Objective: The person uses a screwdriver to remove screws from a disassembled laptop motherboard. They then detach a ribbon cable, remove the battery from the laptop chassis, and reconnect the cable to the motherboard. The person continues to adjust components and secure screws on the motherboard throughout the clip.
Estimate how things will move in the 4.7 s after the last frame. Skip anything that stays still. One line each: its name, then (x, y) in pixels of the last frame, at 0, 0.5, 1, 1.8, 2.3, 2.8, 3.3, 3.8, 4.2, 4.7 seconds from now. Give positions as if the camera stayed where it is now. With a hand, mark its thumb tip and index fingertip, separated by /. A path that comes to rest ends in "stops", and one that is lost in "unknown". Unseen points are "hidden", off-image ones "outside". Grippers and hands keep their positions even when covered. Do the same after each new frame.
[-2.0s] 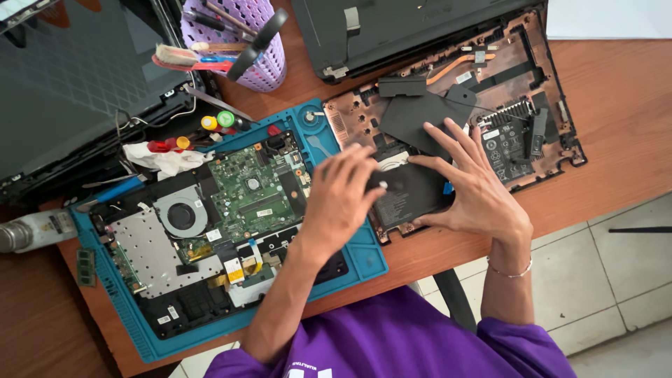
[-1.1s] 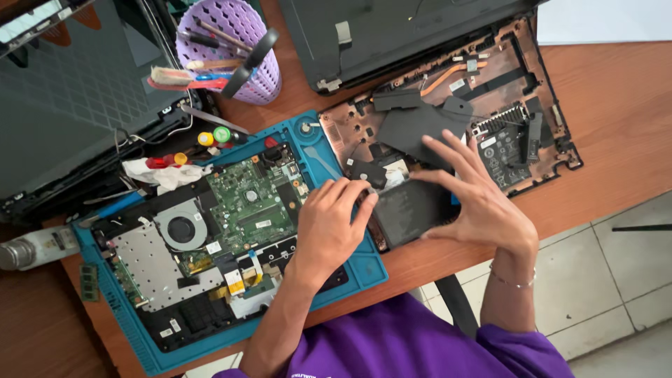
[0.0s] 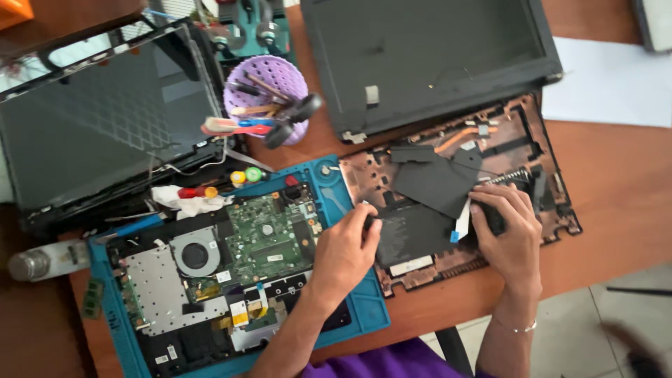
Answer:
black laptop battery: (454, 223) (459, 206) (495, 226) stops
copper heat pipe heatsink: (440, 149) (440, 149) (442, 159) (453, 174) (460, 188) (460, 197) (458, 198) (458, 199) (460, 200) (468, 201)
left hand: (378, 222)/(372, 214) (384, 207)/(372, 201) (420, 175)/(420, 150) (444, 177)/(446, 159) (452, 185)/(458, 164) (457, 196)/(468, 169) (454, 197)/(466, 171) (454, 197)/(465, 174) (457, 199)/(468, 176) (465, 200)/(477, 173)
right hand: (474, 204)/(473, 193) (469, 187)/(477, 168) (504, 161)/(515, 134) (524, 176)/(557, 136) (537, 199)/(567, 163) (536, 212)/(563, 178) (532, 214)/(566, 182) (536, 215)/(570, 182) (534, 216)/(569, 183) (540, 216)/(574, 186)

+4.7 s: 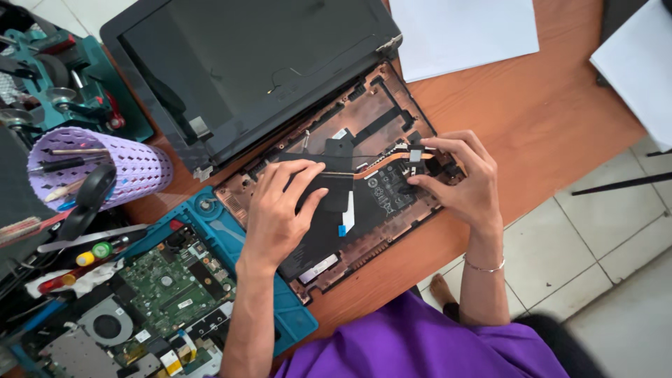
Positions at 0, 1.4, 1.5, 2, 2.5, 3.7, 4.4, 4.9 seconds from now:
copper heat pipe heatsink: (361, 174) (204, 244) (197, 247) (179, 259) (175, 262) (155, 266) (146, 254) (143, 251)
left hand: (324, 191)/(321, 164) (185, 277)/(165, 266) (180, 280)/(158, 270) (163, 292)/(141, 284) (156, 294)/(134, 288) (122, 295)/(119, 292) (96, 277)/(102, 268) (120, 273)/(100, 265)
right hand: (408, 178)/(426, 142) (241, 224)/(222, 196) (235, 228)/(212, 199) (218, 236)/(189, 208) (217, 239)/(190, 212) (208, 240)/(184, 216) (199, 238)/(171, 225) (195, 236)/(179, 226)

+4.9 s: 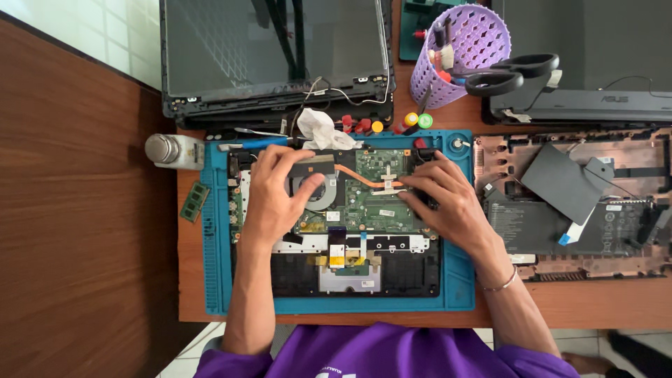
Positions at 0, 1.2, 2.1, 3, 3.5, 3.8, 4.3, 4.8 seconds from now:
black laptop battery: (572, 228) (572, 228) (572, 228) (572, 228) (572, 228) (589, 239) (586, 240) (585, 232)
copper heat pipe heatsink: (350, 172) (360, 184) stops
neon green screwdriver: hidden outside outside (603, 239) (446, 233) (425, 203) (404, 201) (368, 211)
left hand: (321, 178)/(311, 157) (407, 211)/(413, 174) (590, 269)/(619, 250) (567, 269)/(589, 249) (476, 262)/(486, 247) (431, 230)/(431, 217) (404, 226)/(403, 213) (356, 231)/(353, 220)
right hand: (402, 195)/(403, 178) (473, 229)/(502, 182) outside (668, 277)/outside (481, 261)/(492, 246) (547, 247)/(587, 227) (522, 241)/(548, 218) (426, 228)/(423, 217)

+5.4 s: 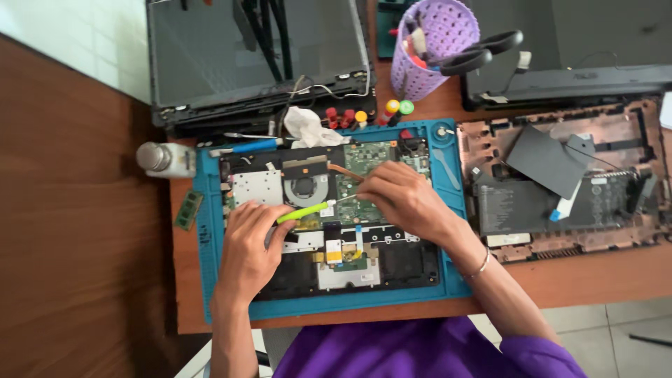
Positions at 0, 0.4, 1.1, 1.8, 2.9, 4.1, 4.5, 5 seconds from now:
neon green screwdriver: (309, 211) (365, 186) (338, 172) (316, 171) (327, 167) stops
left hand: (293, 222)/(288, 211) (345, 192)/(343, 183) (317, 174)/(318, 172) (305, 177)/(298, 170) (320, 171)/(311, 164) (321, 176)/(310, 167) (322, 174)/(312, 165) (316, 170)/(311, 164)
right hand: (363, 199)/(364, 192) (416, 193)/(415, 180) (408, 186)/(408, 175) (403, 183)/(399, 172) (397, 180)/(401, 168) (392, 179)/(390, 166) stops

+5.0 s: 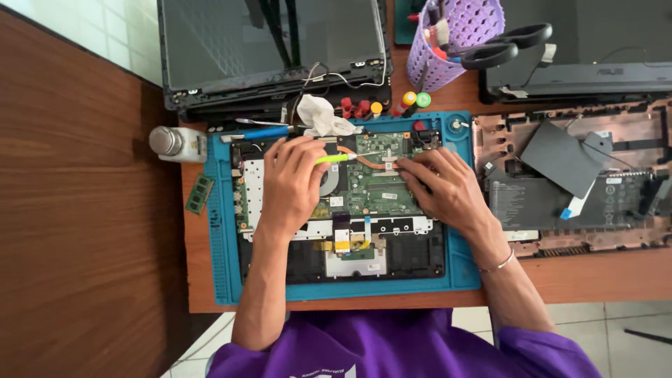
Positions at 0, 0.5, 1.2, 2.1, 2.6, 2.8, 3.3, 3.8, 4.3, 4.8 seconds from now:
copper heat pipe heatsink: (355, 156) (356, 157) (362, 156) (358, 159) (358, 159) (358, 159) (361, 155) (356, 161) (351, 182) (347, 189)
neon green screwdriver: (338, 159) (325, 155) (319, 152) (226, 249) (216, 269) (215, 265) (209, 263) (205, 278) (206, 298) (202, 299)
laptop chassis with green motherboard: (338, 209) (338, 209) (338, 209) (338, 209) (340, 215) (343, 212) (344, 208) (338, 218) (334, 237) (330, 244)
left hand: (328, 161)/(323, 155) (316, 160)/(317, 152) (308, 161)/(306, 156) (231, 261)/(234, 241) (216, 279)/(236, 250) (214, 279)/(236, 249) (208, 275)/(236, 243) (204, 291)/(231, 289) (204, 313)/(232, 301) (197, 315)/(225, 289)
right hand: (405, 175)/(401, 162) (415, 173)/(407, 161) (411, 177)/(410, 168) (443, 156)/(450, 131) (442, 153)/(454, 120) (441, 154)/(456, 122) (460, 168)/(465, 135) (464, 174)/(461, 134) (447, 193)/(448, 157) (432, 207)/(443, 169)

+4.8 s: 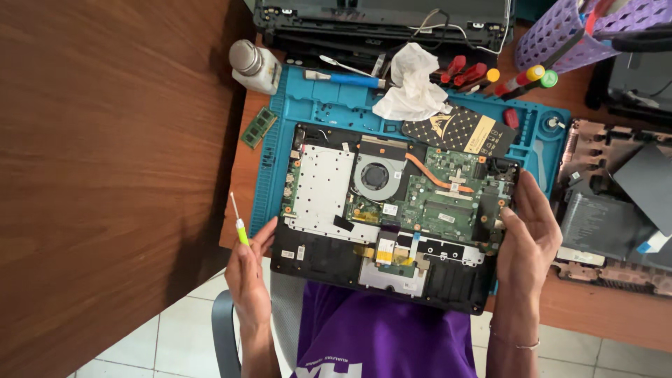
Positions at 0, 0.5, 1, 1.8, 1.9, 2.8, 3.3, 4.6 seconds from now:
neon green screwdriver: (243, 234) (285, 149) (289, 133) (387, 179) (394, 182) (401, 183) (426, 174) (465, 176)
left hand: (236, 248)/(265, 230) (282, 159)/(277, 147) (285, 139)/(283, 132) (374, 175)/(371, 177) (381, 178)/(377, 179) (390, 180)/(385, 181) (420, 181)/(422, 171) (455, 180)/(453, 169)
right hand: (505, 210)/(528, 175) (497, 188)/(516, 164) (470, 158)/(477, 132) (440, 192)/(443, 169) (440, 194)/(440, 174) (443, 190)/(449, 182) (458, 181)/(466, 171) (463, 196)/(468, 179)

